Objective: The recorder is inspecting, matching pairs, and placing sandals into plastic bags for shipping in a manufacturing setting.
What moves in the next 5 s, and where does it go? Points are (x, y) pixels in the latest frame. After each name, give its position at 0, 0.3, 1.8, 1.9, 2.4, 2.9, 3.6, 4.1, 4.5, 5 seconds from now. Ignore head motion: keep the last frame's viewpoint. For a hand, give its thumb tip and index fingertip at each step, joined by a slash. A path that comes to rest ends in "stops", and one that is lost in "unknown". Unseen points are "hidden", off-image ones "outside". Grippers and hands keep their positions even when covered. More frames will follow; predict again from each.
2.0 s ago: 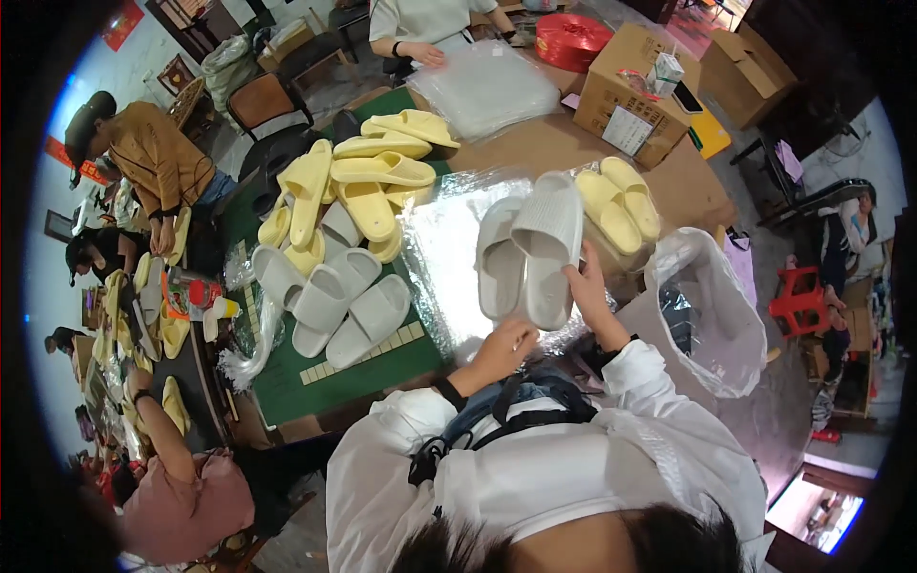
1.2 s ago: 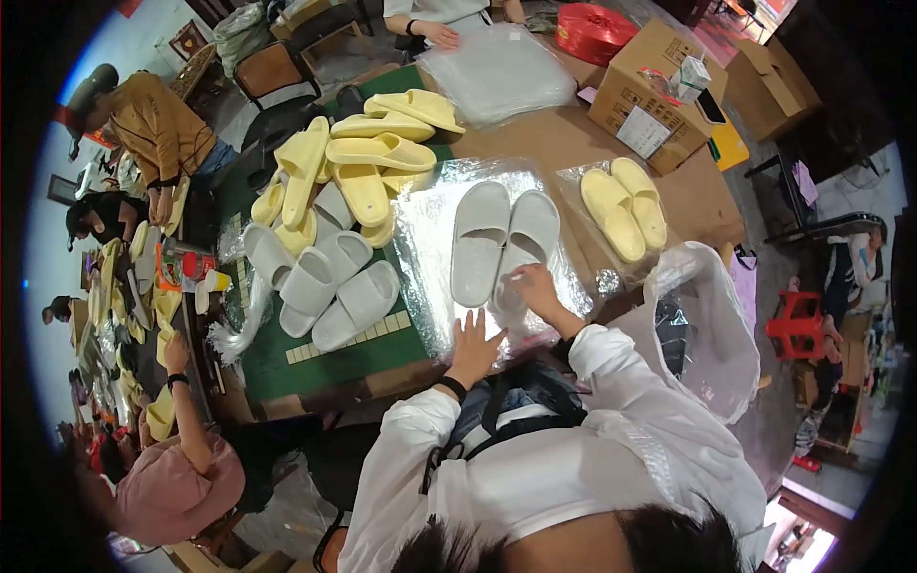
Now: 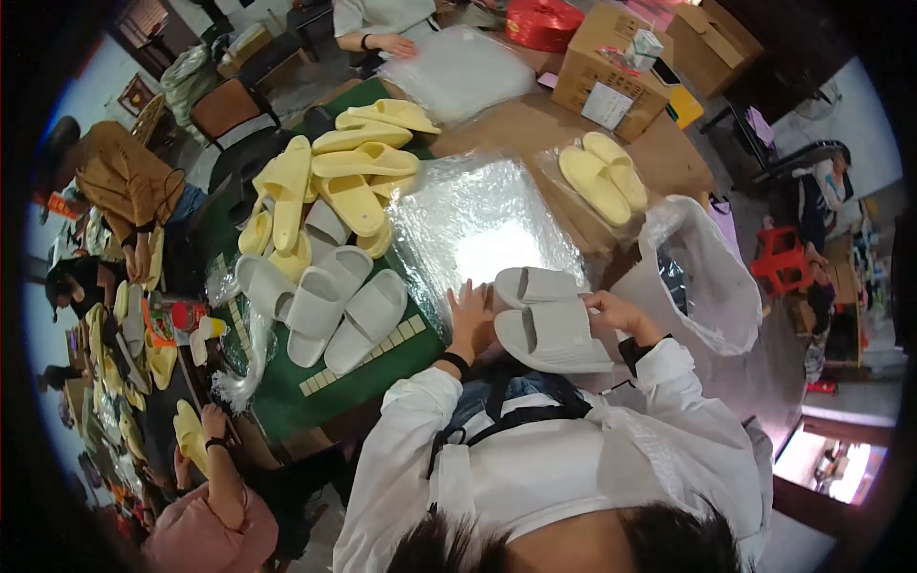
grey sandal: (552, 340) (564, 353) (547, 295) (552, 286) (529, 293) (485, 270) (444, 276) (491, 276) (512, 278) (525, 265)
grey sandal: (545, 288) (561, 306) (564, 254) (572, 245) (550, 252) (536, 236) (494, 252) (535, 242) (538, 232) (542, 219)
clear plastic bag: (484, 236) (484, 236) (473, 242) (476, 240) (483, 242) (492, 257) (478, 261) (519, 260) (529, 256) (531, 248)
left hand: (499, 317)/(495, 291) (486, 307)/(485, 299) (492, 290)/(496, 270) (497, 293)/(502, 272) (513, 305)/(531, 286) (518, 345)/(541, 329) (518, 287)/(526, 273) (568, 286)/(577, 273) (582, 301)/(588, 290) (585, 306)/(595, 287)
right hand: (584, 323)/(570, 316) (590, 349)/(581, 345) (562, 297)/(564, 289) (566, 291)/(568, 284) (546, 296)/(547, 290) (516, 277)/(518, 269) (537, 327)/(540, 340) (566, 277)/(548, 281) (587, 269)/(558, 268) (561, 253)/(558, 242)

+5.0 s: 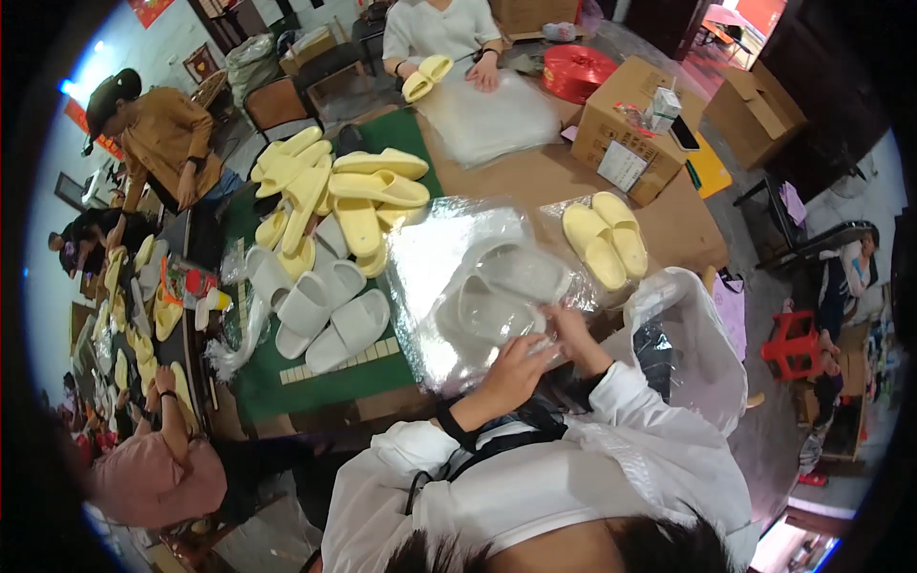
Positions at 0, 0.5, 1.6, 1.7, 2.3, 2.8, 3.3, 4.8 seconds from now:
grey sandal: (490, 312) (597, 199) (605, 225) stops
grey sandal: (523, 272) (633, 176) (638, 218) stops
grey sandal: (302, 312) (302, 312) (306, 309) (312, 303) (332, 273) (340, 297) (493, 295) (540, 334)
grey sandal: (269, 278) (269, 278) (269, 278) (269, 278) (287, 278) (292, 283) (441, 279) (540, 273)
clear plastic bag: (504, 298) (614, 193) (627, 225) stops
left hand: (544, 365)/(558, 348) (465, 354)/(472, 338) (308, 301)/(281, 310) (309, 298)/(284, 304) (314, 274)/(315, 268) (323, 302)/(332, 293) (470, 290)/(478, 285) (481, 360)/(484, 337)
right hand: (544, 309)/(545, 298) (646, 221)/(642, 208) (492, 363)/(491, 342) (491, 362)/(490, 341) (495, 368)/(494, 341) (489, 371)/(485, 348) (526, 340)/(524, 334) (560, 324)/(555, 309)

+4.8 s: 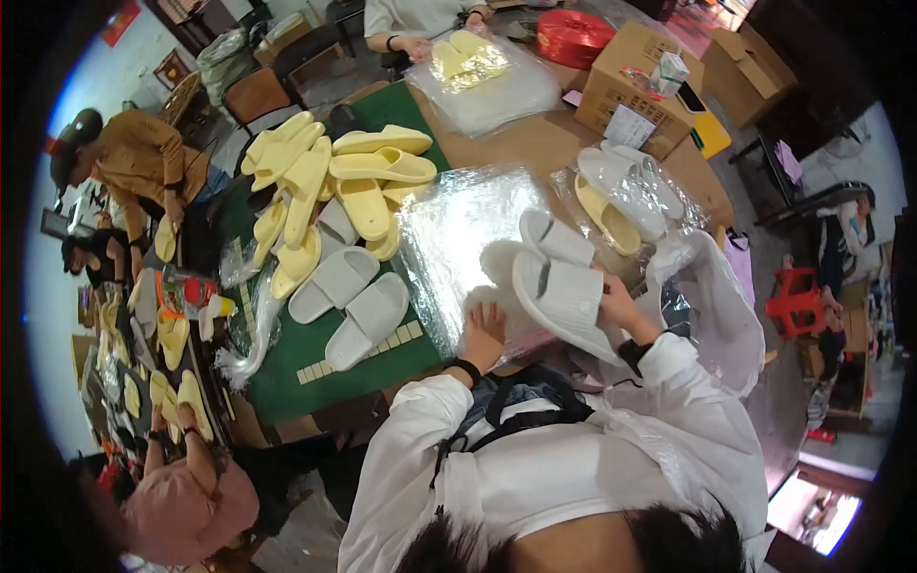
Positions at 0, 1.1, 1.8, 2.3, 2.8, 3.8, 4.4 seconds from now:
grey sandal: (565, 304) (532, 310) (497, 272) (498, 267) (466, 277) (542, 254) (578, 298)
grey sandal: (559, 242) (567, 281) (538, 242) (541, 240) (505, 253) (581, 261) (599, 281)
clear plastic bag: (480, 258) (473, 247) (494, 264) (500, 271) (492, 274) (549, 280) (584, 304)
left hand: (503, 335)/(503, 311) (506, 335)/(526, 304) (480, 315)/(482, 289) (482, 325)/(465, 285) (470, 331)/(455, 316) (518, 324)/(534, 312) (580, 348)/(594, 337)
right hand: (584, 292)/(577, 277) (550, 317)/(549, 302) (519, 297)/(523, 282) (507, 273)/(517, 263) (515, 327)/(523, 328) (580, 274)/(567, 286) (599, 266)/(565, 295)

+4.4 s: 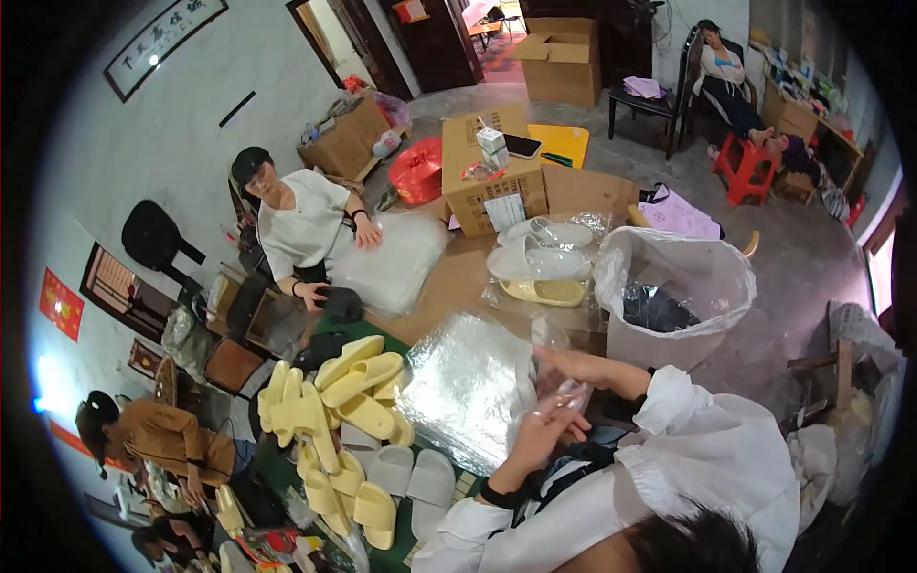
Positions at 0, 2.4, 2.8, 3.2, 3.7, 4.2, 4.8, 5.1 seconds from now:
grey sandal: (549, 375) (484, 274) stops
grey sandal: (555, 351) (499, 239) stops
pair of yellow sandals: (351, 509) (341, 495) (361, 485) (481, 402) (511, 384) (510, 382) (570, 406) (581, 425)
clear plastic bag: (556, 375) (491, 259) stops
left hand: (572, 409)/(580, 392) (356, 501)/(340, 496) (380, 488)/(377, 479) (472, 404)/(469, 396) (537, 445)/(534, 437) (548, 455)/(544, 435) (545, 439)/(534, 425) (531, 426)/(507, 415)
right hand: (538, 346)/(539, 381) (534, 435)/(530, 428) (544, 425)/(540, 421) (554, 394)/(548, 390) (544, 399)/(535, 394) (519, 403)/(504, 385) (597, 395)/(582, 396) (609, 409)/(592, 413)

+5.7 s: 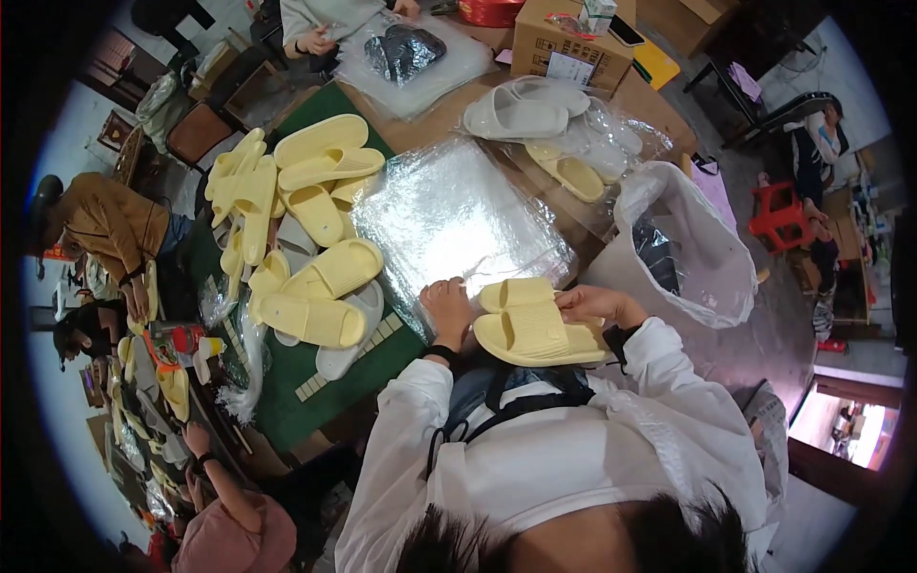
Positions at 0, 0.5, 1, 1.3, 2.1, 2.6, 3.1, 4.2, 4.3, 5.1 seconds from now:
pair of yellow sandals: (534, 324) (552, 325) (543, 329) (536, 317) (519, 271) (465, 249) (567, 268) (706, 250) (678, 257) (703, 191)
clear plastic bag: (458, 232) (458, 232) (461, 231) (459, 230) (456, 239) (468, 240) (543, 264) (701, 257) (676, 261) (703, 191)
left hand: (466, 291)/(463, 279) (468, 283)/(467, 279) (474, 295)/(471, 291) (480, 282)/(475, 280) (511, 296)/(517, 277) (500, 298)/(506, 285) (540, 271)/(546, 267) (600, 275)/(602, 262) (602, 277)/(606, 265) (606, 287)/(602, 274)
right hand: (564, 322)/(545, 317) (578, 323)/(559, 316) (566, 321)/(549, 317) (557, 312)/(543, 312) (520, 292)/(517, 269) (468, 268)/(463, 249) (527, 283)/(546, 237) (696, 277)/(695, 273) (678, 299)/(677, 297) (522, 156)/(516, 143)

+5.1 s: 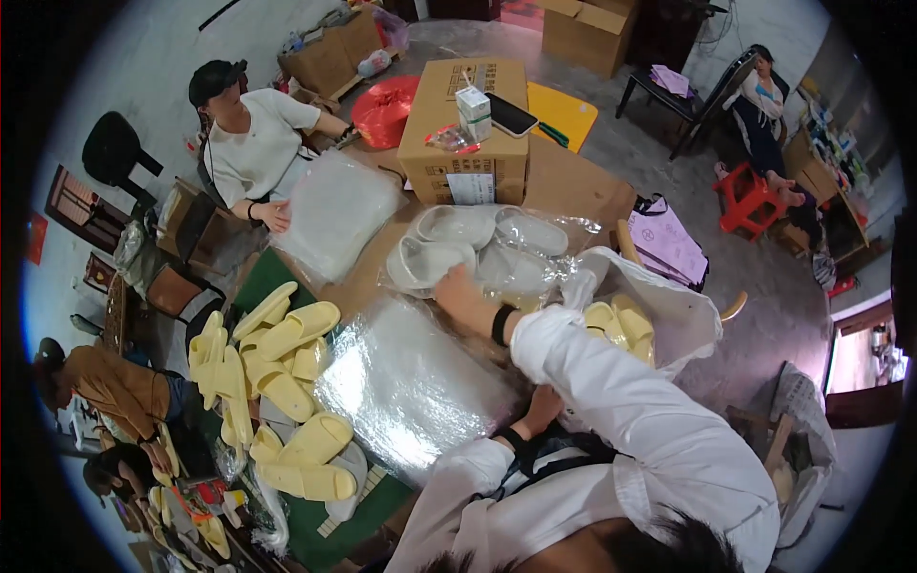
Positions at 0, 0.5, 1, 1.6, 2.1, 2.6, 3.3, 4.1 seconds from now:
grey sandal: (516, 269) hidden hidden (606, 345) (619, 345) hidden hidden hidden
grey sandal: (532, 232) (543, 236) (528, 241) (628, 321) (651, 319) hidden hidden hidden
grey sandal: (430, 265) (477, 259) (441, 268) (595, 329) (613, 340) hidden hidden hidden
grey sandal: (456, 225) (475, 219) (464, 227) (619, 313) (652, 316) hidden hidden hidden
clear plastic bag: (530, 251) (550, 242) (535, 248) (614, 337) (635, 336) hidden hidden hidden
clear plastic bag: (443, 248) (482, 245) (454, 253) (602, 328) (631, 330) hidden hidden hidden
large white plastic sack: (642, 312) (640, 314) (640, 317) (634, 343) (641, 337) (623, 322) (596, 325) (592, 330)
left hand: (566, 391)/(562, 377) (577, 378)/(575, 381) (572, 381)/(570, 377) (550, 362)/(550, 354) (571, 355)/(573, 346) (581, 332)/(585, 324) (560, 339)/(559, 324) (568, 347)/(567, 348)
right hand: (445, 302)/(436, 290) (528, 275)/(520, 260) (508, 274)/(501, 264) (647, 408)/(654, 389) (649, 406)/(657, 391) (603, 325)/(604, 317) (567, 336)/(565, 329) (535, 356)/(532, 350)

